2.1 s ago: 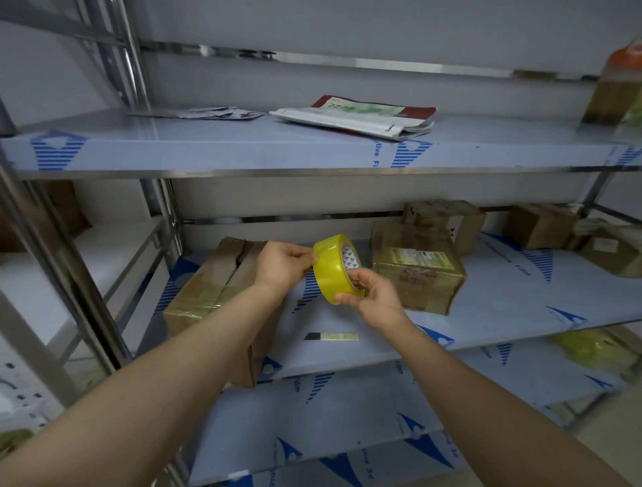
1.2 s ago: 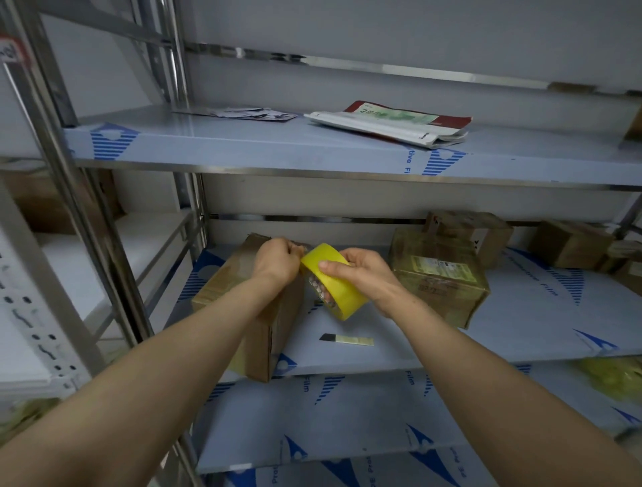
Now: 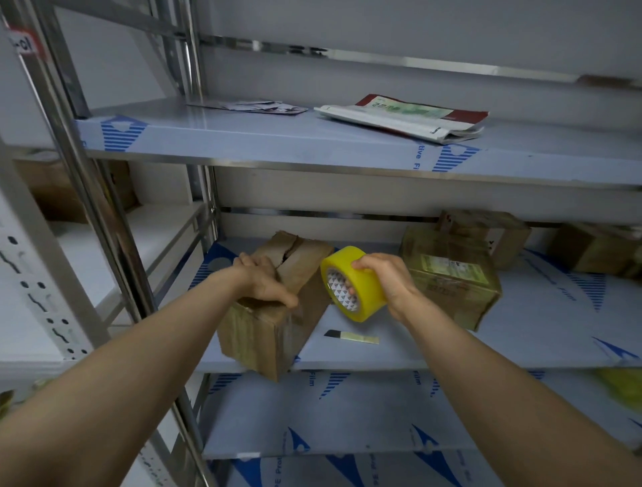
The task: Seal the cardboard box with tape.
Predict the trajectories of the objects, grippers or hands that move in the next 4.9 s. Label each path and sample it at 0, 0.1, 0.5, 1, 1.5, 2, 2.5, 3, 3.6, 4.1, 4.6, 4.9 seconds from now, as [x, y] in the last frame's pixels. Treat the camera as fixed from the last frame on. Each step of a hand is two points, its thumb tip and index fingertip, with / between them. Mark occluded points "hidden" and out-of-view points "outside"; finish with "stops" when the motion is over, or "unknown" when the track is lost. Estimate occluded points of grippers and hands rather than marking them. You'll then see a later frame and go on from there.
yellow tape roll: [352, 284] [354, 287] [362, 290] [360, 286] [365, 297] [382, 298] [374, 286] [369, 281] [382, 298] [384, 309] [384, 298] [395, 294]
left hand: [296, 300]/[259, 253] [308, 287]/[255, 249] [301, 298]/[280, 254] [305, 291]/[288, 254] [319, 282]/[307, 248] [347, 260]/[350, 282] [342, 249]/[343, 261] [348, 248]/[346, 252] [313, 299]/[278, 240] [297, 296]/[289, 247] [307, 305]/[291, 245] [372, 247]/[366, 271]
right hand: [349, 266]/[350, 269] [354, 264]/[356, 269] [367, 263]/[369, 266] [368, 255]/[367, 261] [383, 257]/[376, 268] [405, 261]/[407, 277] [395, 245]/[399, 265] [387, 241]/[387, 259] [373, 286]/[381, 283] [376, 308]/[384, 297] [403, 278]/[401, 284] [416, 267]/[417, 278]

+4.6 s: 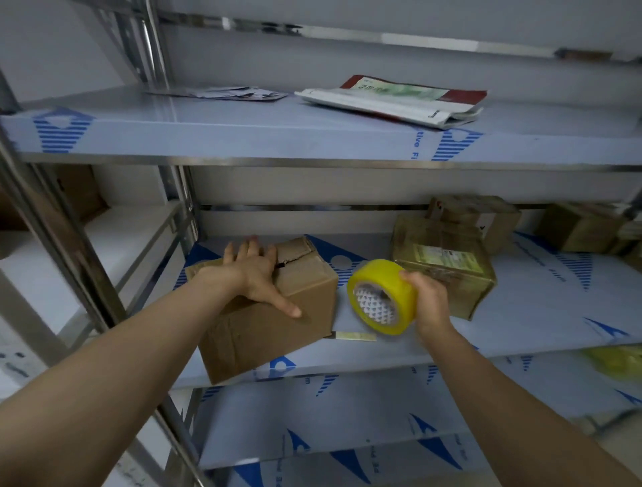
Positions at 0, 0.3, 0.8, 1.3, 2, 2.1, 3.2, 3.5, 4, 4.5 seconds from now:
yellow tape roll: [381, 297] [394, 294] [356, 274] [335, 259] [318, 274] [313, 273] [305, 267] [304, 264] [296, 258] [300, 268]
brown cardboard box with white label: [267, 308] [259, 308] [259, 308] [259, 308] [259, 308] [259, 308] [249, 307] [251, 311] stops
left hand: [300, 310]/[278, 245] [367, 245]/[362, 270] [328, 226]/[328, 241] [309, 231]/[309, 232] [275, 213]/[269, 225] [275, 215]/[269, 227] [273, 261]/[269, 258] [277, 301]/[279, 251] [278, 300]/[272, 239] [279, 302]/[275, 242]
right hand: [400, 274]/[399, 281] [416, 264]/[418, 276] [358, 231]/[363, 254] [327, 240]/[330, 244] [302, 229]/[310, 254] [297, 225]/[306, 249] [289, 213]/[302, 241] [291, 211]/[304, 234] [289, 226]/[292, 241] [286, 224]/[290, 252]

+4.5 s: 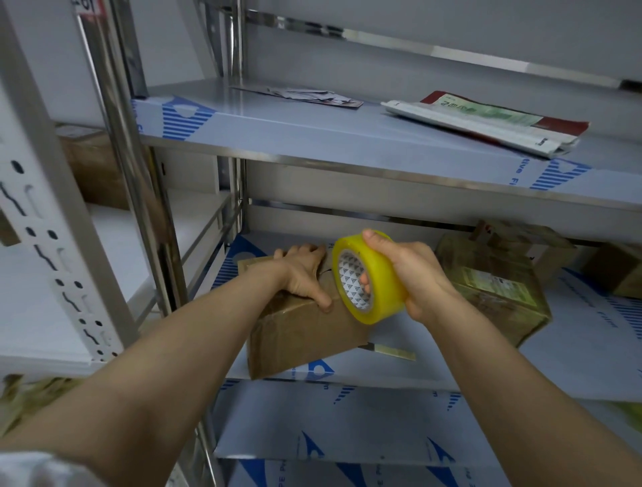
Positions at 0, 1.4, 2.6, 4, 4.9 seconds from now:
yellow tape roll: [368, 278] [382, 341] [378, 350] [368, 339] [367, 344]
left hand: [330, 307]/[328, 246] [328, 306]/[328, 246] [329, 305]/[329, 246] [344, 238]/[329, 259] [379, 268]/[337, 235]
right hand: [361, 233]/[358, 261] [376, 293]/[372, 321] [373, 305]/[369, 332] [355, 298]/[363, 320] [355, 299]/[357, 320]

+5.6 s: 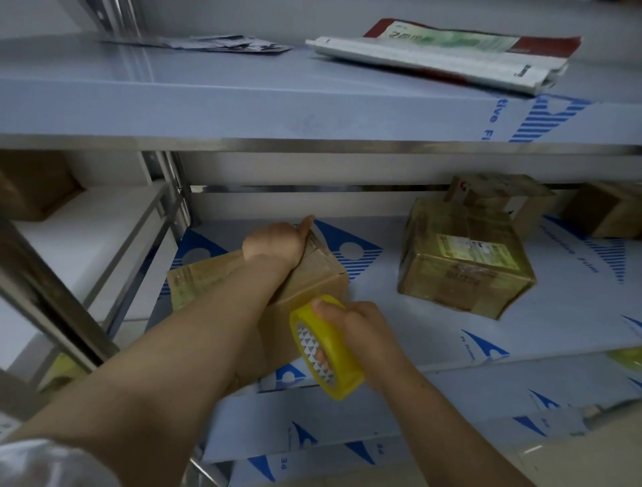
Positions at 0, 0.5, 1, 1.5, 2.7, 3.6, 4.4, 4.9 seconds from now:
yellow tape roll: [326, 348] [329, 353] [328, 354] [328, 353] [268, 234] [320, 350] [313, 360] [314, 354]
left hand: [305, 218]/[286, 253] [328, 244]/[284, 236] [326, 240]/[283, 235] [328, 253]/[317, 226] [275, 322]/[256, 244] [272, 320]/[254, 244] [317, 253]/[276, 231] [262, 233]/[263, 249]
right hand: [312, 301]/[316, 320] [310, 302]/[319, 329] [312, 303]/[318, 329] [312, 304]/[318, 328] [250, 224]/[262, 233] [309, 308]/[314, 336] [306, 334]/[310, 355] [310, 335]/[311, 356]

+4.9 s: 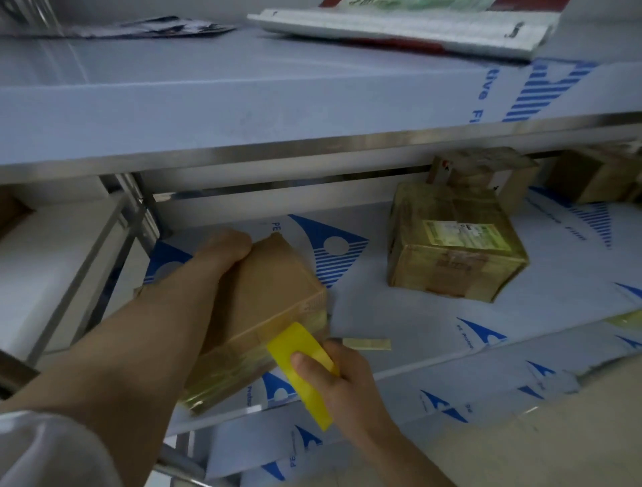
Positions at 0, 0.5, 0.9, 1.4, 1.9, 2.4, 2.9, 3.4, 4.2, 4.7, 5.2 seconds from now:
yellow tape roll: [303, 375] [299, 373] [300, 374] [300, 372] [299, 293] [239, 234] [301, 320] [319, 375] [305, 366] stops
brown cardboard box with white label: [256, 316] [237, 319] [242, 319] [241, 329] [250, 341] [247, 328] [238, 332] [246, 323] [248, 313] [244, 313] [253, 312]
left hand: [238, 239]/[241, 257] [312, 266]/[264, 237] [280, 251]/[237, 234] [280, 325]/[260, 259] [218, 320]/[221, 305] [278, 326]/[229, 243] [277, 326]/[224, 238] [268, 325]/[249, 247] [271, 227]/[253, 250] [321, 257]/[263, 226] [277, 226]/[251, 249]
right hand: [294, 358]/[301, 374] [285, 346]/[286, 355] [289, 347]/[296, 363] [289, 342]/[293, 359] [265, 264]/[272, 267] [222, 215]/[244, 229] [280, 256]/[289, 294] [311, 323]/[313, 356] [300, 327]/[316, 378] [305, 322]/[302, 371] [301, 327]/[312, 368]

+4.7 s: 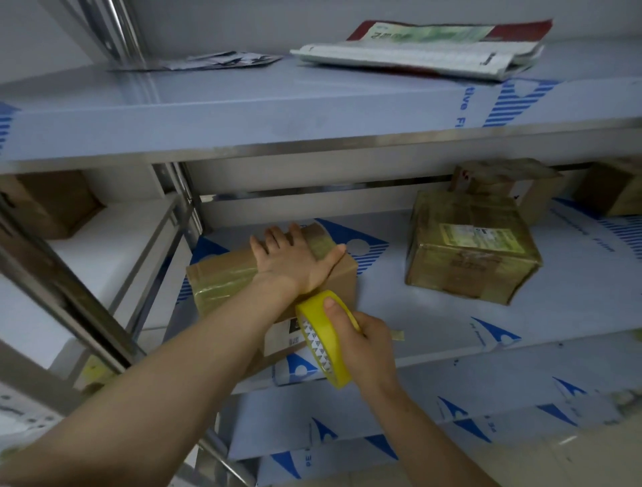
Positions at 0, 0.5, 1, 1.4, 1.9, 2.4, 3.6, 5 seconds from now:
yellow tape roll: [327, 338] [325, 336] [331, 340] [328, 336] [301, 253] [286, 249] [344, 367] [342, 364]
brown cardboard box with white label: [273, 294] [281, 297] [277, 299] [275, 301] [289, 317] [285, 319] [287, 313] [284, 309]
left hand: [342, 248]/[292, 221] [305, 222]/[281, 243] [322, 267]/[320, 231] [275, 318]/[272, 247] [267, 278]/[254, 254] [305, 335]/[262, 257] [305, 336]/[266, 261] [347, 284]/[333, 248]
right hand: [325, 297]/[321, 335] [321, 299]/[330, 338] [333, 296]/[337, 338] [325, 285]/[331, 324] [281, 209]/[296, 223] [273, 224]/[282, 250] [337, 331]/[334, 355] [336, 328]/[338, 356]

